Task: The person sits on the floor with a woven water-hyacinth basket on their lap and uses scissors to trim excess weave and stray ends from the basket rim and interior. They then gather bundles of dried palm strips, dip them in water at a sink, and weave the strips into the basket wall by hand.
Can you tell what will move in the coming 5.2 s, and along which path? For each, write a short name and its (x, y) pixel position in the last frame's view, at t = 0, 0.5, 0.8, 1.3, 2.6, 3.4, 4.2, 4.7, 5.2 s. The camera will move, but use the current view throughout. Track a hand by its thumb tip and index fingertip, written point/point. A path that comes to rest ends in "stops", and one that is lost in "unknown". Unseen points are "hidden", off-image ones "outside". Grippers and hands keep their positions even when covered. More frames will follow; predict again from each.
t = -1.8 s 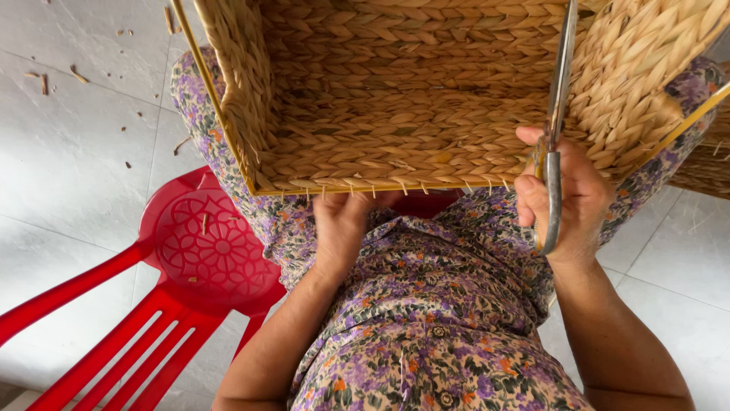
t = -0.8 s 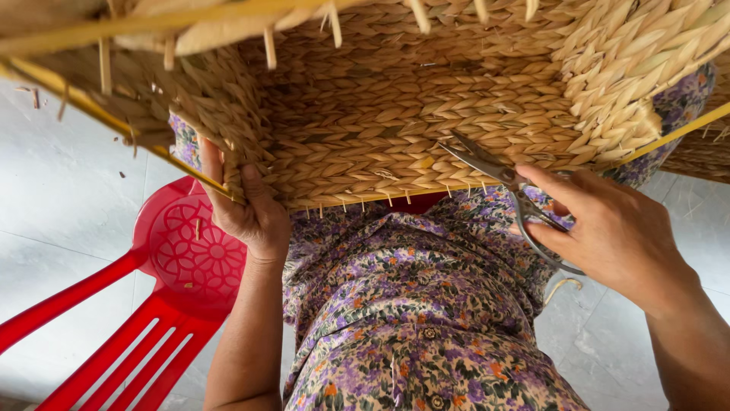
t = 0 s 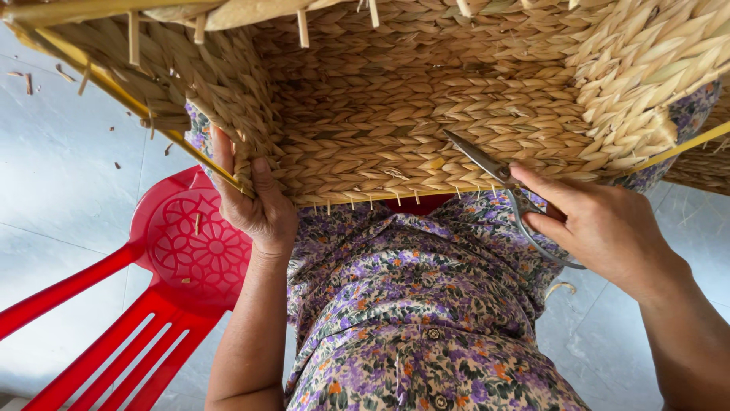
rectangular woven basket with yellow rim: (416, 74) (415, 61) (416, 53) (432, 41) (432, 33) (435, 22) (441, 18) (438, 16) (436, 9)
large metal scissors: (508, 180) (401, 165) (367, 153) (372, 152) (387, 83) (377, 87) (401, 73) (439, 69) (453, 80)
left hand: (255, 160)/(213, 135) (254, 153)/(213, 120) (252, 150)/(215, 118) (271, 133)/(274, 95) (304, 64)/(310, 17) (296, 62)/(300, 40) (312, 52)/(318, 39) (325, 28)/(332, 11) (354, 8)/(354, 1)
right hand: (528, 222)/(516, 170) (424, 228)/(413, 153) (394, 191)/(373, 142) (394, 188)/(373, 140) (386, 131)/(391, 69) (392, 132)/(385, 77) (414, 108)/(404, 67) (451, 107)/(452, 65) (468, 121)/(467, 78)

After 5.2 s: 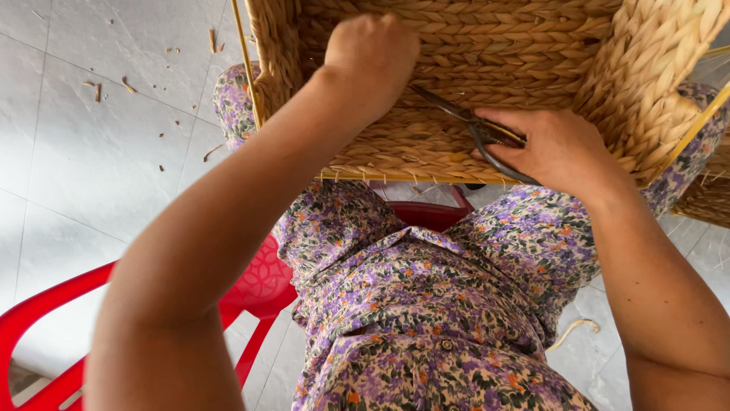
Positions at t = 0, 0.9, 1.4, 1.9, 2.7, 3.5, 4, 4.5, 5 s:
rectangular woven basket with yellow rim: (456, 59) (457, 55) (466, 43) (483, 22) (503, 18) (459, 52) (484, 56) (501, 65) (500, 69)
large metal scissors: (470, 118) (453, 121) (490, 102) (705, 212) outside (542, 97) (444, 107) (438, 131) (430, 145)
right hand: (482, 153)/(483, 116) (470, 156)/(460, 114) (496, 155)/(513, 100) (686, 198)/outside outside unknown

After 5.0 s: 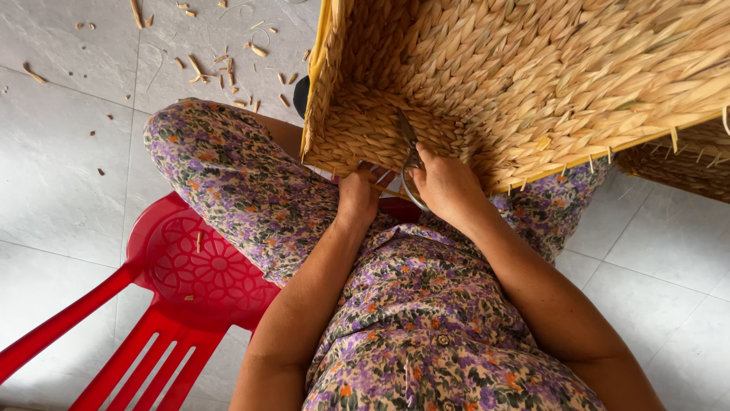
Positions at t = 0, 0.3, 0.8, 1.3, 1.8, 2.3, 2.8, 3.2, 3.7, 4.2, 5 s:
rectangular woven basket with yellow rim: (479, 63) (478, 64) (478, 66) (478, 65) (479, 68) (477, 71) (477, 72) (477, 74) (474, 70) (473, 76) (470, 76)
large metal scissors: (413, 148) (417, 143) (416, 138) (411, 140) (412, 137) (413, 138) (413, 138) (411, 137) (394, 136) (411, 150) (411, 151)
right hand: (414, 171)/(422, 143) (417, 167)/(429, 138) (415, 154)/(423, 128) (415, 161)/(419, 136) (413, 158)/(420, 131) (412, 160)/(420, 133) (414, 161)/(422, 135) (413, 162)/(422, 136) (401, 162)/(407, 127) (411, 175)/(421, 145) (409, 173)/(420, 146)

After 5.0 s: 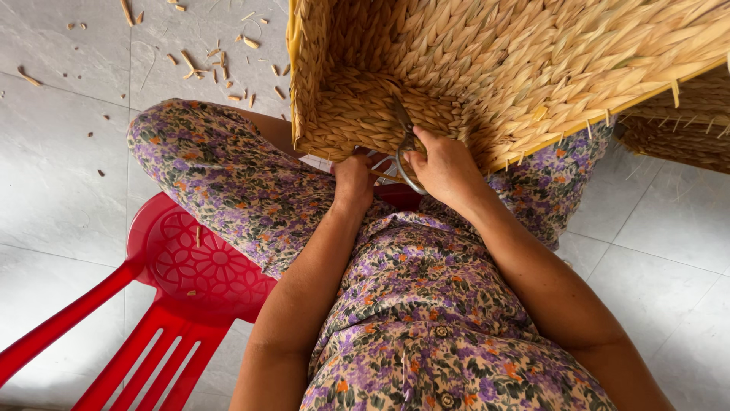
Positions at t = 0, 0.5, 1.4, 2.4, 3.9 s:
rectangular woven basket with yellow rim: (468, 51) (470, 53) (469, 52) (443, 59) (420, 52)
left hand: (369, 158)/(368, 135) (369, 160)/(366, 135) (370, 158)/(367, 135) (393, 183)/(396, 180) (375, 80)/(371, 74)
right hand: (408, 154)/(418, 126) (408, 144)/(420, 117) (408, 151)/(418, 123) (405, 162)/(412, 129) (398, 168)/(409, 134)

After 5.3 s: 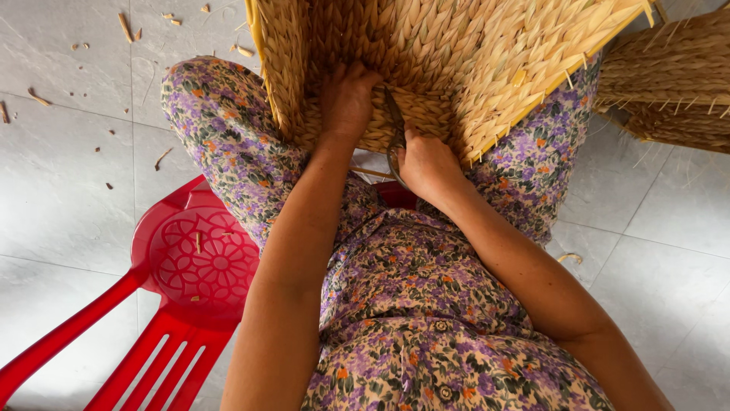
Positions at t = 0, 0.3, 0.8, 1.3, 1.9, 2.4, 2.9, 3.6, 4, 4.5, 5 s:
rectangular woven basket with yellow rim: (411, 46) (412, 42) (408, 40) (412, 39) (414, 46) (409, 38) (409, 34) (403, 29) (390, 17) outside outside
large metal scissors: (399, 127) (398, 126) (398, 123) (399, 123) (409, 86) (405, 93) (398, 91) (413, 77) (450, 105) (471, 101) (465, 95)
left hand: (368, 86)/(380, 78) (371, 88)/(378, 81) (360, 110)/(364, 86) (359, 158)/(368, 162) (370, 160)/(362, 129) (375, 158)/(366, 123) (378, 153)/(373, 124) (378, 146)/(379, 121) (375, 111)/(376, 94) (351, 108)/(338, 91) (286, 68)/(283, 37)
right hand: (402, 151)/(411, 120) (402, 149)/(412, 117) (401, 150)/(408, 122) (404, 152)/(411, 118) (419, 104)/(416, 82) (409, 104)/(409, 88) (399, 85)/(396, 85) (423, 102)/(422, 75) (455, 148)/(462, 106) (482, 139)/(476, 91) (473, 133)/(467, 89)

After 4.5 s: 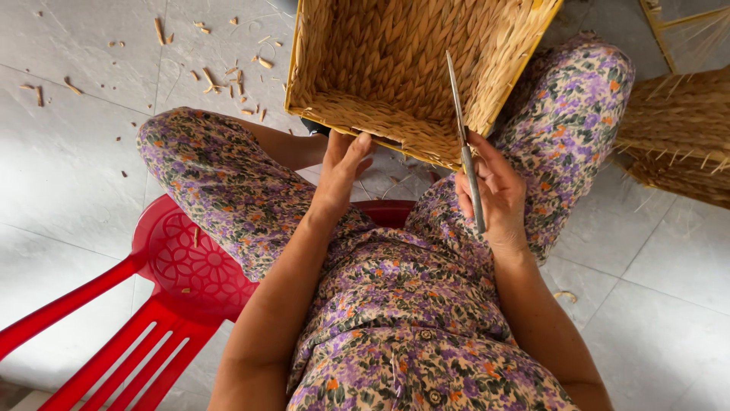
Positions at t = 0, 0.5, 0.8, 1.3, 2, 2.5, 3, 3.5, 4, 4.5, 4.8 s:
rectangular woven basket with yellow rim: (405, 51) (421, 25) (426, 11) (403, 63) (403, 63) (403, 63) (403, 63) (403, 63) outside outside outside
large metal scissors: (464, 143) (461, 136) (458, 144) (462, 141) (514, 176) (489, 187) (458, 161) (485, 167) (521, 76) (533, 85) (557, 69)
left hand: (359, 137)/(350, 120) (304, 99)/(304, 73) (306, 94)/(306, 82) (308, 111)/(305, 83) (392, 123)/(393, 118) (432, 127)/(427, 123) (434, 125)/(428, 117) (385, 79)/(384, 57) (307, 55)/(297, 9) (282, 57)/(279, 8) (252, 129)/(238, 78)
right hand: (471, 177)/(470, 134) (465, 170)/(463, 131) (462, 170)/(460, 134) (467, 169)/(465, 134) (519, 212)/(515, 165) (505, 232)/(501, 184) (473, 190)/(464, 156) (499, 196)/(493, 157) (476, 114)/(534, 78) (498, 109)/(547, 53) (519, 118)/(570, 45)

